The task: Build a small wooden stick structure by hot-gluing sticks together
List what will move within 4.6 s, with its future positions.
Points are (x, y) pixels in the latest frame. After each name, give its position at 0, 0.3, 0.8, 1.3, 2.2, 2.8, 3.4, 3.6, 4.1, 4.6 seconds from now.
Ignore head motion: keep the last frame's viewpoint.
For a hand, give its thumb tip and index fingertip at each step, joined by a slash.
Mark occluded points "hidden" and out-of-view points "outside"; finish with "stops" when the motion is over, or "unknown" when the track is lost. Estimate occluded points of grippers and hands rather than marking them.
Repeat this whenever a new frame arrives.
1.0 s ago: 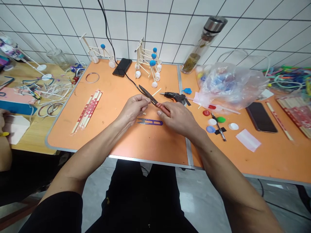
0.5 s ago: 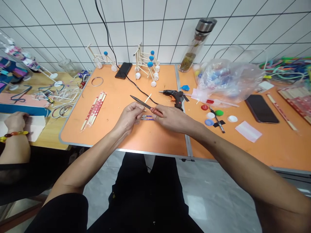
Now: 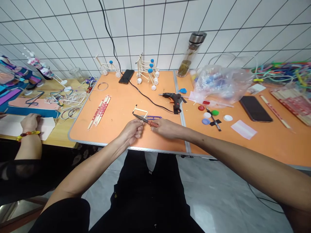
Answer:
red-handled needle-nose pliers: (149, 122) (148, 123) (148, 124) (169, 118) (168, 130) stops
T-shaped wooden stick assembly: (139, 111) (139, 111) (139, 111) (139, 111) (141, 109) (140, 109) (144, 101) (147, 96) (154, 89) (153, 90)
short wooden stick piece: (146, 115) (145, 117) (150, 112) (150, 112) (151, 112) (149, 106) hidden hidden hidden hidden
thin wooden stick: (143, 122) hidden hidden hidden (124, 97) stops
left hand: (143, 123)/(143, 124) (142, 125)/(143, 125) (143, 126)/(141, 126) (124, 99)/(125, 101) (132, 110)/(133, 111) (131, 108)/(133, 110) (136, 97)/(137, 100) (138, 94)/(139, 96) (144, 94)/(144, 96) (155, 95)/(151, 99)
right hand: (153, 127)/(153, 130) (153, 128)/(155, 130) (152, 129)/(156, 133) (169, 124)/(175, 125) (154, 108)/(152, 111) (154, 106)/(149, 106) (150, 104)/(151, 109) (147, 104)/(152, 109) (152, 100)/(155, 104) (150, 101)/(152, 105)

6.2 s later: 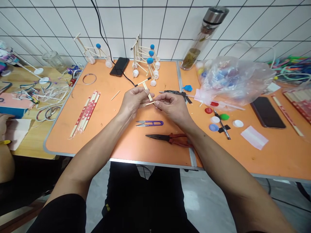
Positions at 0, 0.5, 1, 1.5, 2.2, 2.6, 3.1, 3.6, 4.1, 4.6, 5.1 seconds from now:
T-shaped wooden stick assembly: (146, 89) (147, 88) (148, 88) (143, 88) (135, 99) stops
short wooden stick piece: (150, 103) (153, 102) (152, 102) (151, 101) (154, 97) (153, 98) (153, 98) (152, 98) (152, 99) (152, 99) (153, 102)
left hand: (154, 87)/(148, 92) (156, 90)/(149, 92) (158, 91)/(148, 93) (148, 91)/(145, 94) (135, 103)/(131, 106) (136, 100)/(131, 104) (131, 99)/(127, 103) (131, 102)/(130, 87) (131, 103)/(133, 91) (147, 101)/(147, 97) (151, 105)/(153, 106)
right hand: (153, 103)/(155, 102) (153, 103)/(155, 100) (151, 103)/(154, 101) (155, 103)/(155, 102) (158, 98)/(159, 101) (158, 100)/(158, 101) (157, 100)/(157, 102) (156, 100)/(158, 102) (156, 101)/(157, 103) (155, 100)/(157, 102) (156, 103)/(154, 104)

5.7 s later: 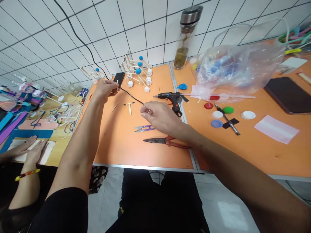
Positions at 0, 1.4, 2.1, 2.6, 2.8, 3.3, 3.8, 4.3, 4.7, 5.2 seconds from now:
T-shaped wooden stick assembly: (130, 108) (130, 108) (130, 108) (130, 108) (130, 108) (131, 108) (132, 107) (132, 106) (138, 103) (141, 99)
short wooden stick piece: hidden hidden hidden hidden hidden (141, 105) (145, 116) (143, 117) hidden hidden
left hand: (119, 86)/(118, 87) (124, 79)/(122, 76) (126, 79)/(122, 76) (120, 77)/(119, 77) (124, 84)/(121, 86) (147, 108)/(141, 111) (125, 104)/(129, 103) (123, 104)/(126, 104) (128, 100)/(130, 101) (131, 98)/(128, 91)
right hand: (145, 113)/(143, 116) (152, 134)/(144, 138) (152, 135)/(144, 138) (150, 134)/(144, 137) (150, 122)/(148, 125) (145, 106)/(145, 109) (150, 113)/(149, 115) (150, 115)/(146, 118) (139, 113)/(142, 117) (138, 111)/(144, 115)

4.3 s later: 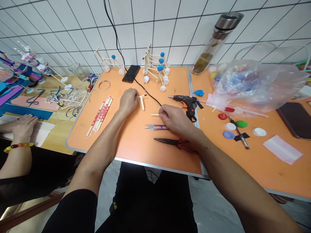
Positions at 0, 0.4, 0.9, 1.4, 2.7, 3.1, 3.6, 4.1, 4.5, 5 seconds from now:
T-shaped wooden stick assembly: (142, 102) (152, 99) (159, 95) (159, 94) (154, 95) stops
short wooden stick piece: (155, 115) hidden hidden hidden (158, 108) stops
left hand: (134, 97)/(138, 98) (144, 94)/(147, 96) (151, 92)/(149, 84) (168, 101)/(161, 105) (167, 98)/(158, 103) (167, 99)/(158, 103) (167, 98)/(157, 102) (165, 100)/(157, 103) stops
right hand: (163, 114)/(159, 116) (155, 110)/(156, 115) (156, 107)/(161, 112) (156, 107)/(161, 113) (161, 109)/(161, 106) stops

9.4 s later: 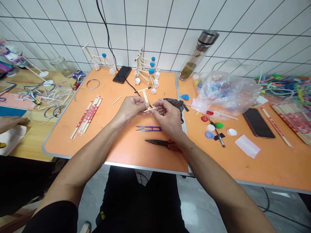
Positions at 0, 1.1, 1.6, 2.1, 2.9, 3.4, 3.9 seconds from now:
short wooden stick piece: (150, 109) (147, 118) stops
left hand: (156, 105)/(149, 106) (152, 99)/(144, 102) (160, 107)/(150, 109) (156, 102)/(150, 107) (155, 101)/(150, 105) (156, 102)/(149, 105) (154, 100)/(148, 105)
right hand: (152, 110)/(152, 107) (150, 119)/(149, 120) (148, 111)/(149, 114) (145, 113)/(150, 116) (144, 111)/(150, 115) (147, 111)/(151, 115) (143, 115)/(149, 114)

